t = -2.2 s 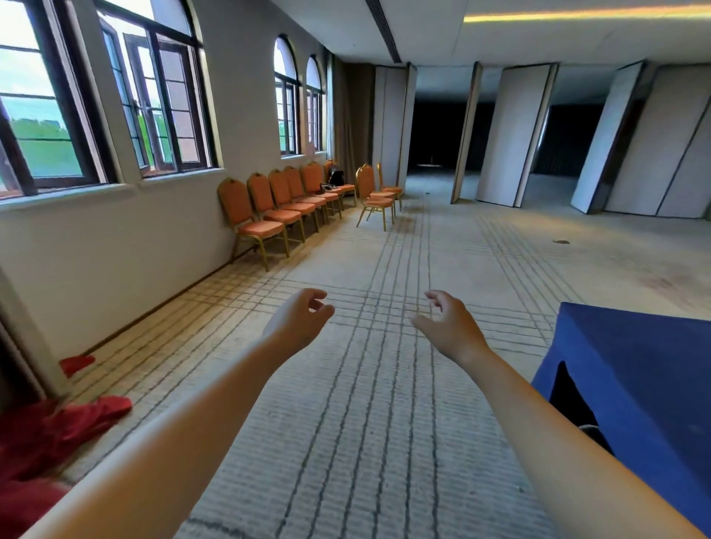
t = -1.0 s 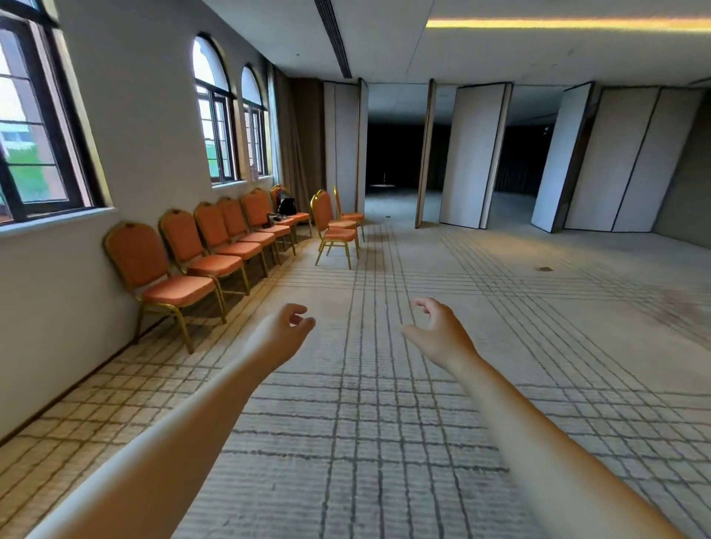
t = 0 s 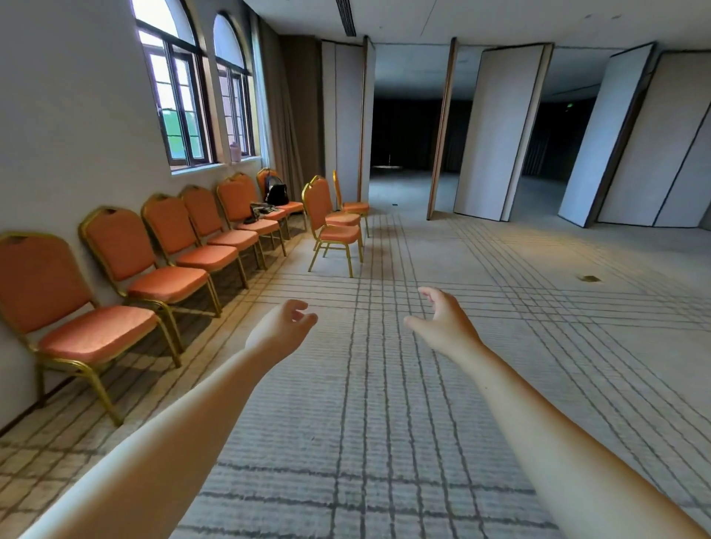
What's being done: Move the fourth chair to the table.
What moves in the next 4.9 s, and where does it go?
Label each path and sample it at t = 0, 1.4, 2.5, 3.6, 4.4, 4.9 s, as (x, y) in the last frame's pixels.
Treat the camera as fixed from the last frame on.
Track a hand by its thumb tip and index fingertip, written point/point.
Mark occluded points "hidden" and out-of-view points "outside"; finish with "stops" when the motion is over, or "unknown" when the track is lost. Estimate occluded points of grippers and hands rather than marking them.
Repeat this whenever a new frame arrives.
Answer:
left hand: (315, 310)/(306, 303) (331, 192)/(327, 192) (347, 184)/(345, 185) (344, 191)/(341, 193) (334, 196)/(331, 199) (337, 205)/(337, 208)
right hand: (404, 315)/(417, 286) (355, 193)/(362, 187) (360, 185)/(364, 182) (354, 190)/(352, 189) (340, 193)/(334, 193) (334, 200)/(328, 202)

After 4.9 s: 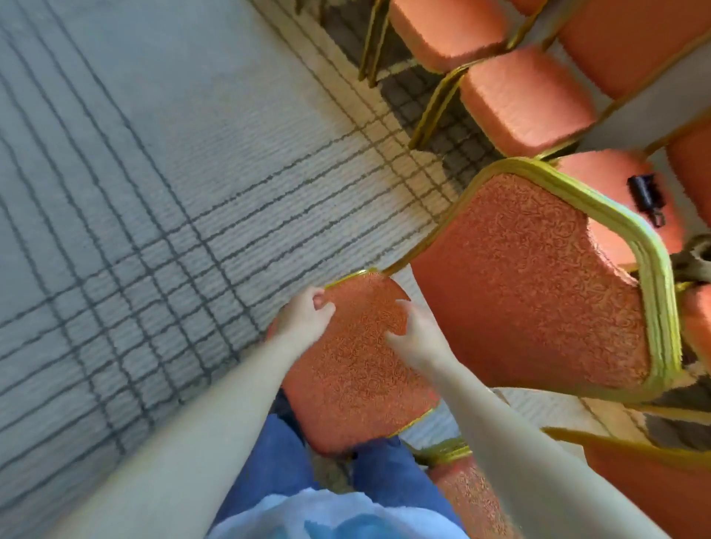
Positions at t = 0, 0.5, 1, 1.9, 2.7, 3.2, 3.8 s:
orange banquet chair with gold frame: (367, 356) (367, 356) (367, 356) (354, 343) (344, 343) (296, 362) (244, 451)
left hand: (332, 301)/(325, 292) (308, 361)/(298, 357) (301, 385)/(280, 388) (291, 370)/(288, 382) (274, 368)/(272, 388) (172, 414)/(190, 433) outside/(81, 537)
right hand: (386, 329)/(398, 296) (388, 338)/(390, 310) (394, 340)/(410, 315) (397, 321)/(403, 320) (386, 318)/(394, 321) (349, 317)/(363, 319) (301, 382)/(333, 358)

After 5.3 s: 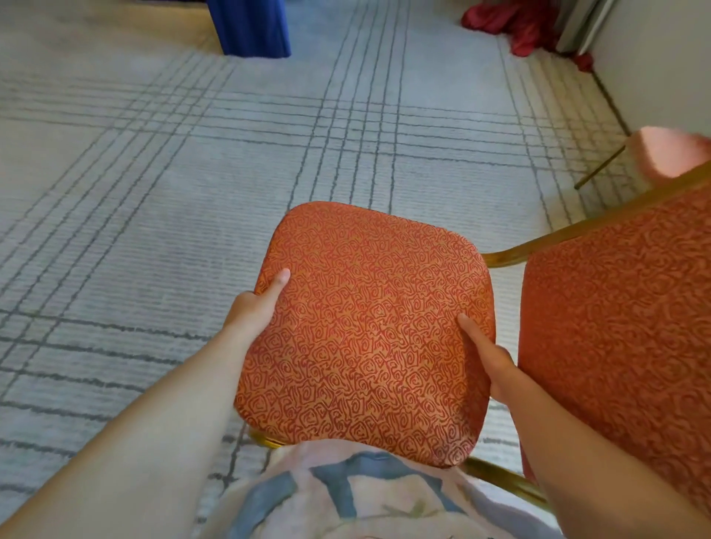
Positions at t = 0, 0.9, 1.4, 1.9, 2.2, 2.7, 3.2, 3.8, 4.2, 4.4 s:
orange banquet chair with gold frame: (383, 328) (389, 99) (375, 52) (368, 6) outside outside outside outside outside outside
left hand: (287, 265)/(274, 299) (332, 49)/(318, 94) (333, 10)/(322, 49) outside/(319, 8) outside outside outside outside outside outside
right hand: (455, 314)/(453, 333) (434, 83)/(436, 117) (411, 40)/(415, 75) outside/(403, 21) outside outside outside outside outside outside

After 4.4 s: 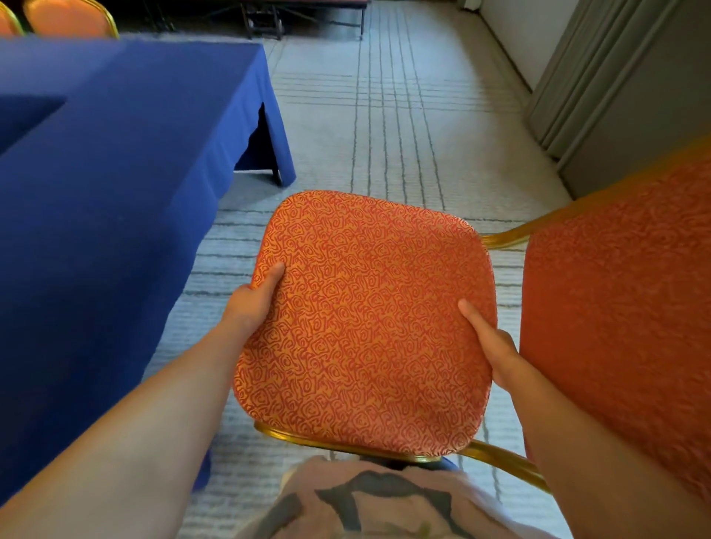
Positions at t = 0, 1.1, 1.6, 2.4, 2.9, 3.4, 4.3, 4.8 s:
orange banquet chair with gold frame: (381, 319) (332, 130) (325, 108) (317, 133) (319, 160) (318, 166) (327, 166) (327, 166)
left hand: (279, 260)/(268, 293) (270, 79)/(267, 116) (268, 67)/(267, 94) (274, 104)/(269, 123) (281, 137)/(277, 154) (280, 147)/(276, 161) (305, 111)/(305, 114) (302, 76)/(302, 77)
right hand: (457, 304)/(457, 321) (363, 100)/(370, 129) (352, 81)/(359, 100) (343, 115)/(348, 129) (342, 144)/(347, 156) (343, 150)/(348, 157) (331, 111)/(338, 117) (329, 80)/(333, 83)

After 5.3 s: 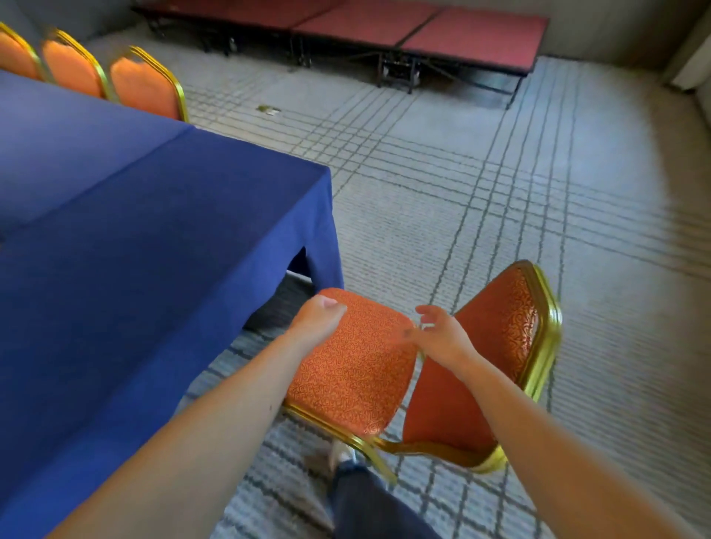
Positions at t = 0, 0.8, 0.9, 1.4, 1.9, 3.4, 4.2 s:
orange banquet chair with gold frame: (367, 365) (367, 365) (367, 365) (367, 365) (361, 355) (360, 355) (347, 344)
left hand: (345, 306)/(342, 312) (412, 304)/(412, 308) (416, 315)/(423, 321) (401, 341)/(399, 353) (411, 380)/(423, 385) (429, 402)/(421, 442) (402, 392)/(400, 431)
right hand: (397, 331)/(413, 309) (464, 295)/(453, 267) (464, 300)/(449, 274) (445, 308)/(431, 290) (446, 311)/(449, 306) (452, 318)/(463, 316) (432, 304)/(448, 308)

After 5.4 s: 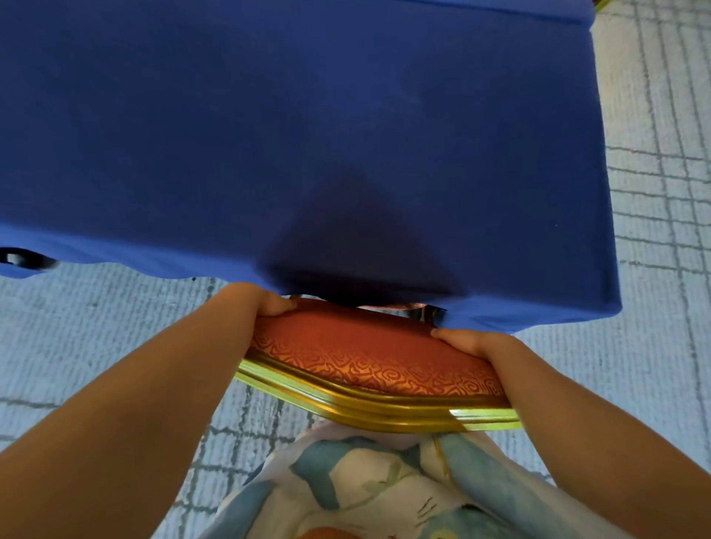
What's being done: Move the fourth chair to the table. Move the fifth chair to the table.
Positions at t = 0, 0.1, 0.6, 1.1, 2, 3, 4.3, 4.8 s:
orange banquet chair with gold frame: (372, 345) (373, 342) (366, 335) (332, 431) outside hidden hidden hidden
left hand: (298, 299)/(281, 282) (297, 296)/(285, 280) (290, 284)/(271, 283) (270, 352)/(252, 369) outside unknown
right hand: (431, 328)/(433, 341) (431, 326)/(434, 342) (419, 326)/(429, 344) (397, 345)/(417, 390) outside outside unknown

